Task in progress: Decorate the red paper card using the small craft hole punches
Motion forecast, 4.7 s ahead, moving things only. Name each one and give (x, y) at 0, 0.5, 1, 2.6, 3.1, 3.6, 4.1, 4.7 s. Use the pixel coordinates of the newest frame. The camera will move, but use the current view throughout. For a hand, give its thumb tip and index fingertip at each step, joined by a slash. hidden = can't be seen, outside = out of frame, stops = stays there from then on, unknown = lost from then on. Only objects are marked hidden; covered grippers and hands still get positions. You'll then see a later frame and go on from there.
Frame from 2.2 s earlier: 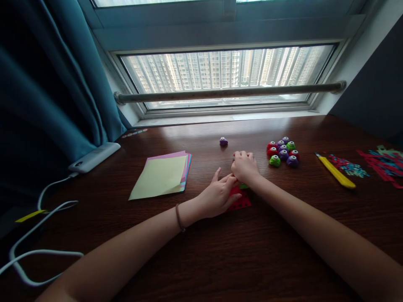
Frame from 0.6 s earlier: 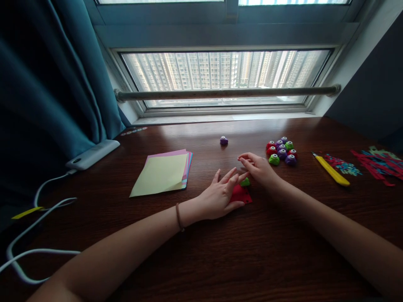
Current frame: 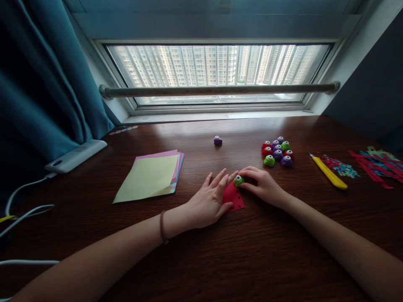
green craft punch: (238, 180) (261, 161) (263, 157) stops
purple craft punch: (218, 141) (218, 141) (218, 141) (218, 141) (218, 141) (218, 141) (224, 142) (249, 175)
right hand: (241, 184)/(236, 178) (261, 163)/(261, 158) (242, 183)/(240, 181) (337, 132)/(330, 127) (253, 170)/(249, 159) (231, 153)/(226, 147) (222, 146)/(222, 139) (249, 181)/(247, 170)

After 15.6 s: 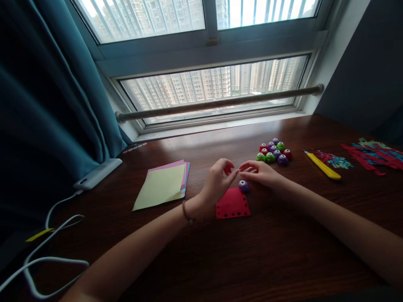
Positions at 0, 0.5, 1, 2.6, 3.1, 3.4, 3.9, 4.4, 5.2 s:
red paper card: (232, 203) (234, 202) (231, 205) (231, 206) (230, 208) (229, 208) (225, 189) (220, 180) (232, 173)
purple craft punch: (243, 186) (256, 164) (260, 165) hidden (259, 164) stops
left hand: (239, 170)/(235, 169) (236, 197)/(233, 191) (234, 201)/(231, 191) (236, 203)/(236, 193) (235, 197)/(236, 195) (235, 196)/(237, 195) (223, 177)/(222, 177) (212, 170)/(210, 176) (227, 180)/(225, 181)
right hand: (240, 174)/(239, 170) (257, 169)/(257, 163) (261, 168)/(262, 162) (255, 166)/(256, 165) unknown

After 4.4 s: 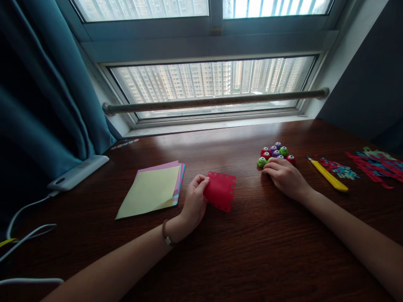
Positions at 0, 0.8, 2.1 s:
red paper card: (220, 190) (234, 183) (253, 186)
left hand: (211, 178)/(208, 184) (227, 190)/(224, 189) (240, 214)/(236, 222)
right hand: (270, 173)/(263, 174) (251, 190)/(244, 189) (257, 191)/(255, 193)

